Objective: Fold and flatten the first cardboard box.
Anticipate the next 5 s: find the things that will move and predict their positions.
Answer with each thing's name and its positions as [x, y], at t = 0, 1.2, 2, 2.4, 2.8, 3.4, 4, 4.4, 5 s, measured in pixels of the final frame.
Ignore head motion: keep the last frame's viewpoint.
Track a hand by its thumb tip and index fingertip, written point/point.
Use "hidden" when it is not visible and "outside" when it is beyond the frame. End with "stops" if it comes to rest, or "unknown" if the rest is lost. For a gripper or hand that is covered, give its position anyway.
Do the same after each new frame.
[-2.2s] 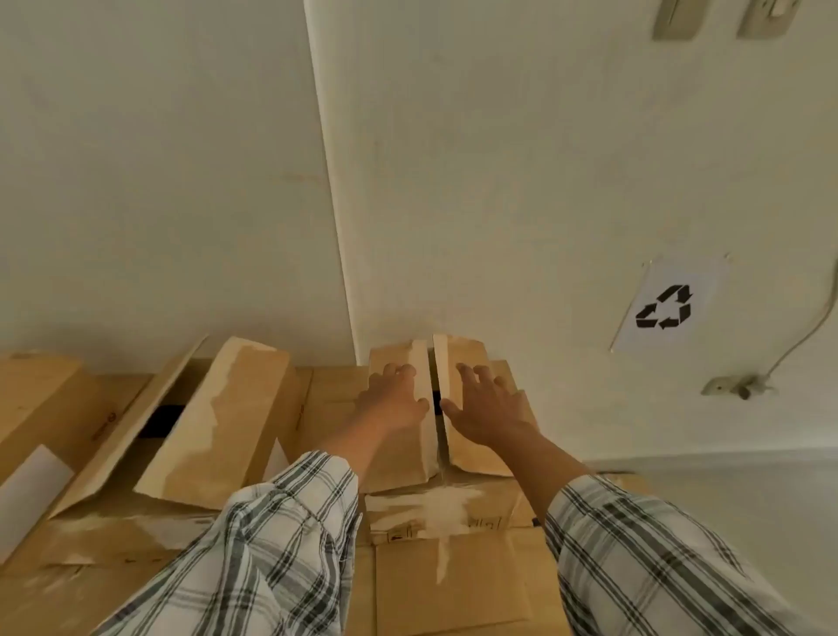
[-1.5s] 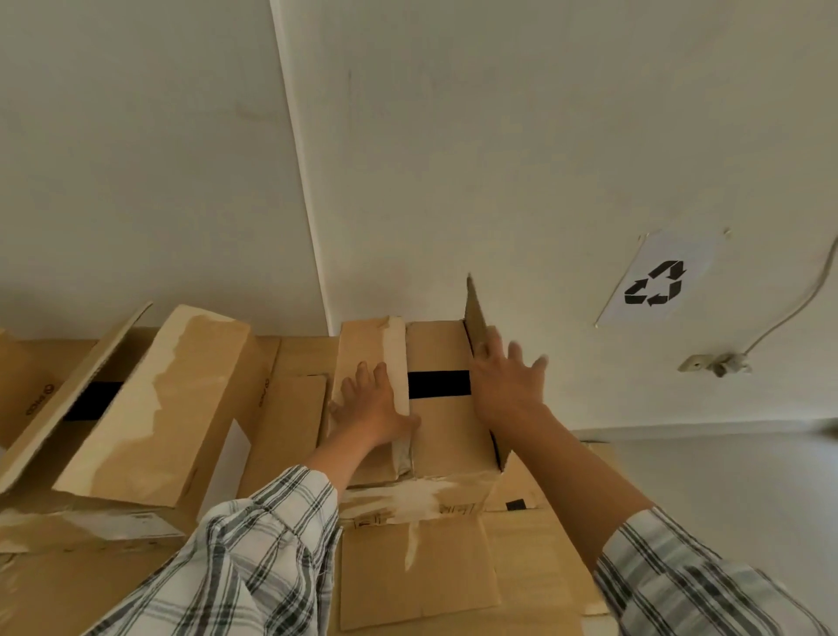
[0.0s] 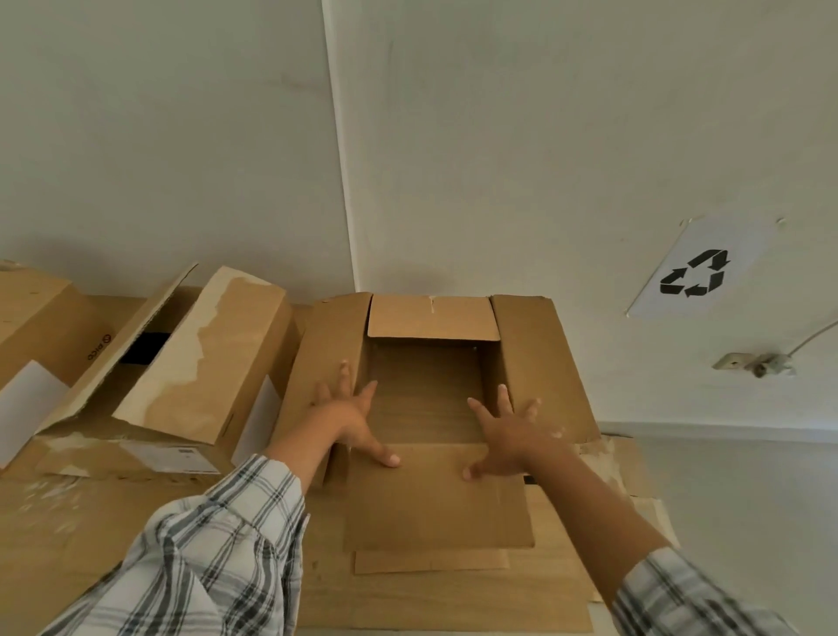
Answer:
cardboard box with battery warning label: [429, 413] [425, 381] [466, 367] [498, 354] [504, 326] [454, 379] [449, 432] [448, 425] [451, 426]
left hand: [397, 462]/[372, 377] [330, 311]/[305, 295] [428, 230]/[444, 254] [403, 350]/[415, 404] [417, 275]/[412, 310] [352, 372]/[331, 387] [369, 481]/[337, 453] [431, 420]/[425, 384] [431, 448]/[421, 414]
right hand: [461, 472]/[472, 394] [429, 336]/[431, 283] [451, 284]/[421, 201] [600, 263]/[572, 200] [655, 276]/[635, 238] [503, 357]/[511, 314] [433, 482]/[439, 442] [442, 408]/[455, 378] [449, 448]/[458, 416]

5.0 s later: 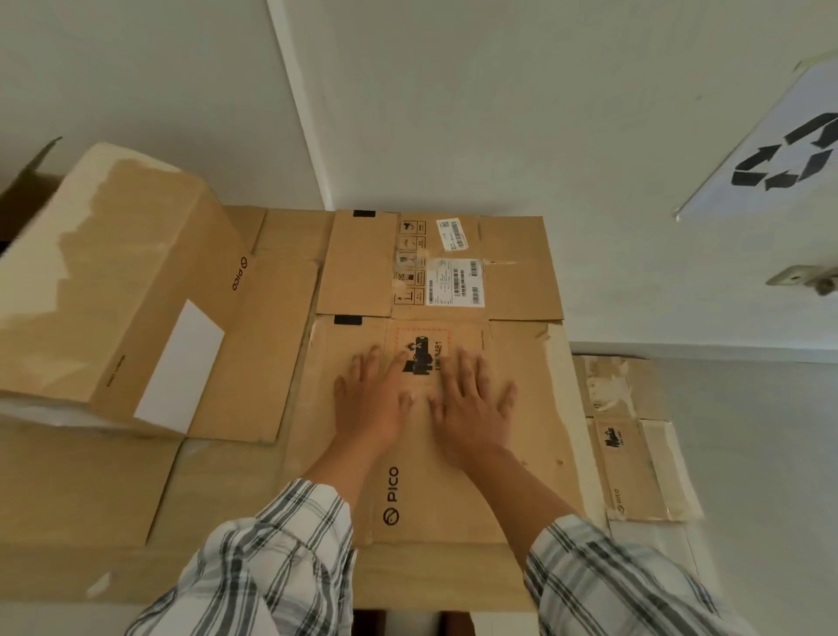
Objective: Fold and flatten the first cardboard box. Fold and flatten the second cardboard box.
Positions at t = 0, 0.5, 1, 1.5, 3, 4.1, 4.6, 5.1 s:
cardboard box with battery warning label: [439, 361] [439, 370] [450, 379] [712, 409] [664, 474] outside outside hidden
left hand: [413, 388]/[401, 345] [398, 436]/[377, 398] [334, 411]/[302, 421] [509, 394]/[477, 408] [595, 479]/[587, 477] outside/[837, 405] outside outside/[87, 358]
right hand: [435, 389]/[448, 349] [477, 436]/[495, 393] [567, 414]/[593, 417] [774, 397]/[793, 401] [703, 482]/[708, 463] outside outside [620, 55]/[489, 92]

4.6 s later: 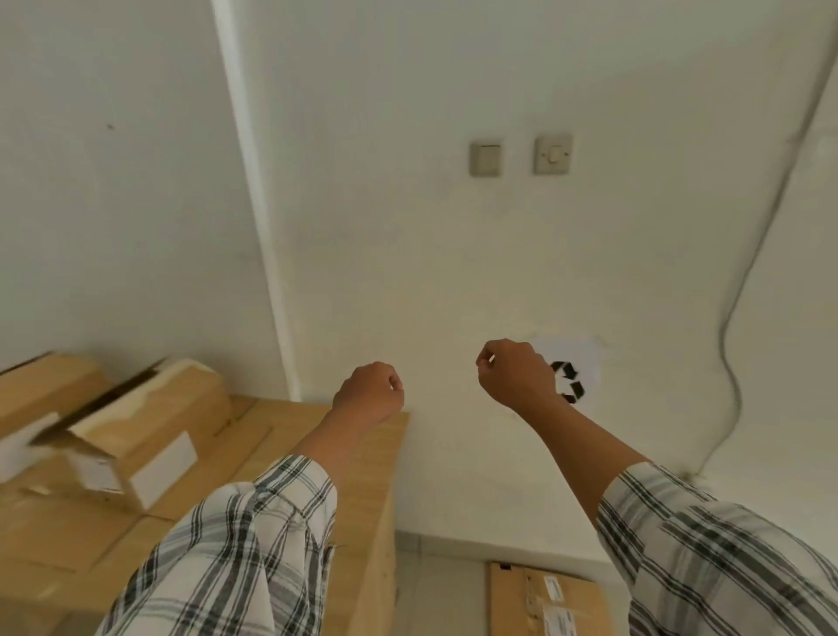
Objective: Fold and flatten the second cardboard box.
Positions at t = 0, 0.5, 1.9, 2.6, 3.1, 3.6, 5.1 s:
cardboard box with white label and torn flaps: [144, 433] [144, 433] [183, 452] [195, 456] [178, 449] [182, 468] [188, 442]
left hand: [394, 385]/[399, 390] [144, 377]/[158, 379] [101, 384]/[117, 364] [74, 415]/[99, 398] [65, 407]/[91, 404] [42, 467]/[89, 422] [97, 347]/[102, 353]
right hand: [489, 361]/[480, 366] [230, 344]/[226, 347] [143, 392]/[162, 370] [161, 418]/[178, 402] [107, 420]/[137, 425] [75, 469]/[140, 431] [92, 332]/[118, 309]

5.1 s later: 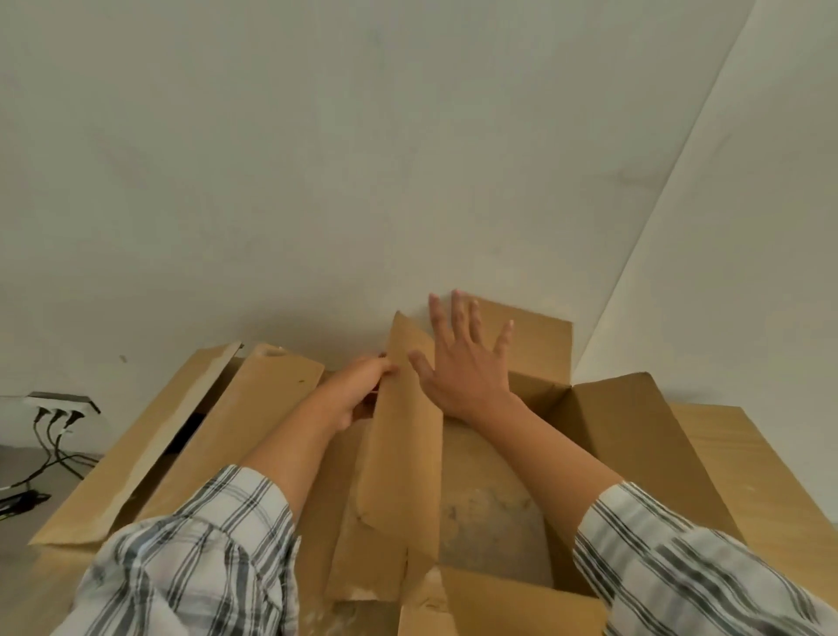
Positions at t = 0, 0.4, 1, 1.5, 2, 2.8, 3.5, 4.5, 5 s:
cardboard box with white label and torn flaps: [491, 479] [610, 513] [755, 523] [772, 619] [693, 606] [640, 582] [619, 547] [637, 565] [645, 567]
left hand: [398, 364]/[409, 373] [609, 319]/[620, 350] [630, 453]/[526, 458] [704, 557]/[561, 527] [637, 622]/[541, 599] [631, 631]/[610, 549] [607, 553]/[595, 480] [595, 597]/[566, 549] [597, 619]/[507, 564]
right hand: [410, 343]/[436, 291] [625, 405]/[578, 287] outside [805, 569]/[794, 513] [690, 621]/[695, 565] [634, 607]/[636, 556] [606, 512]/[613, 464] [711, 629]/[727, 583] outside/[821, 601]

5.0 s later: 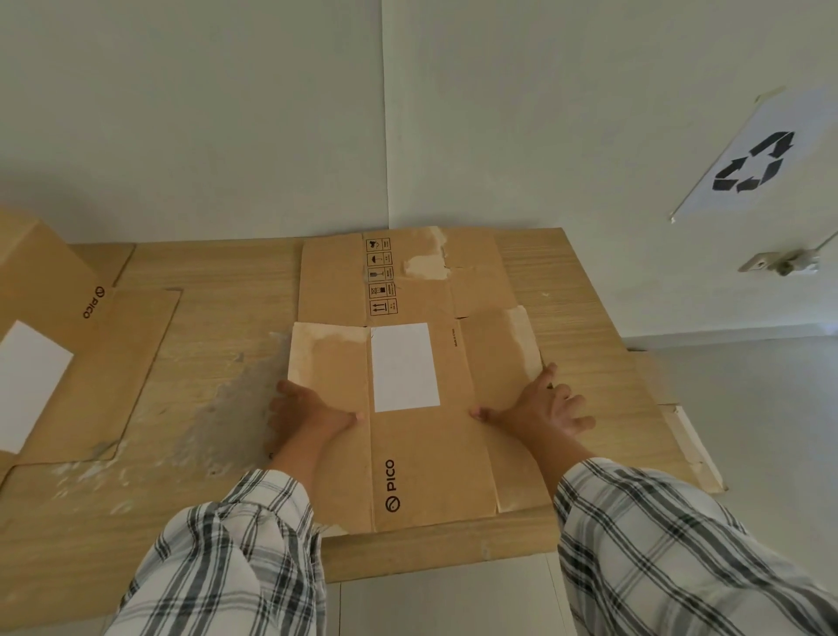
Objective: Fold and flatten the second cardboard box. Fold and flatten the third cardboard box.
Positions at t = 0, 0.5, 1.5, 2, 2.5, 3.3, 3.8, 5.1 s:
cardboard box with white label and torn flaps: [412, 367] [431, 371] outside outside [784, 410] [679, 443] [662, 435] outside
left hand: [365, 418]/[282, 389] [367, 390]/[278, 356] outside/[785, 272] outside/[830, 302] [685, 417]/[668, 401] [622, 454]/[617, 449] [631, 456]/[607, 431] outside
right hand: [471, 412]/[560, 367] [507, 388]/[615, 324] outside outside [815, 408]/[810, 391] [719, 452]/[721, 435] [677, 454]/[687, 432] outside

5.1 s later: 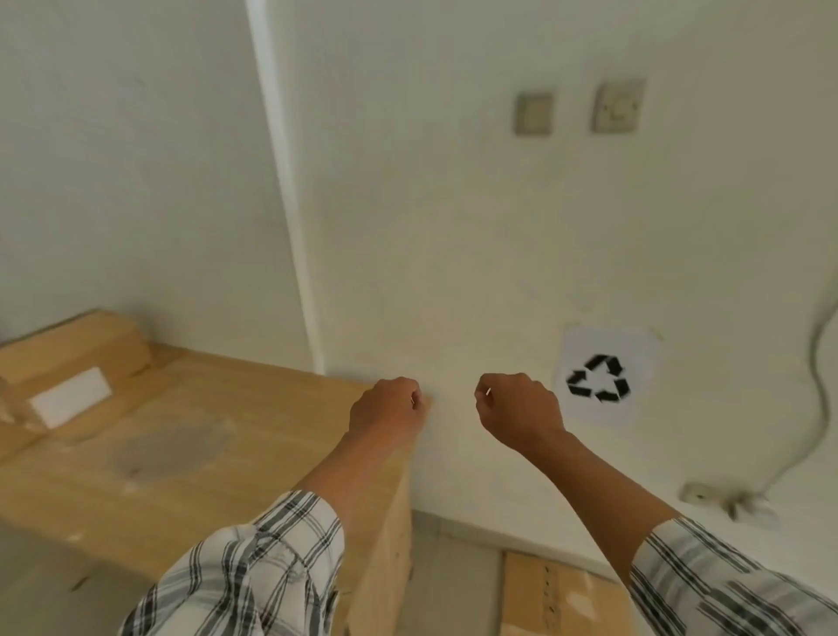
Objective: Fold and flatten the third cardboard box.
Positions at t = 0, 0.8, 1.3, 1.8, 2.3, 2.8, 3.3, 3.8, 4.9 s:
cardboard box with white label: [72, 371] [72, 371] [72, 371] [72, 371] [72, 369] [73, 373] [87, 377] [65, 371] [89, 386]
left hand: [414, 401]/[420, 404] [49, 347]/[61, 352] [21, 308]/[30, 314] outside/[11, 319] [24, 339]/[36, 326] [11, 325]/[30, 333] outside/[13, 340] [0, 311]/[2, 340] [33, 332]/[44, 329]
right hand: [486, 391]/[483, 401] [119, 320]/[127, 328] [58, 295]/[66, 303] [14, 317]/[28, 322] outside/[31, 327] [38, 337]/[65, 320] [53, 353]/[78, 344] [41, 323]/[23, 345] [48, 352]/[83, 332]

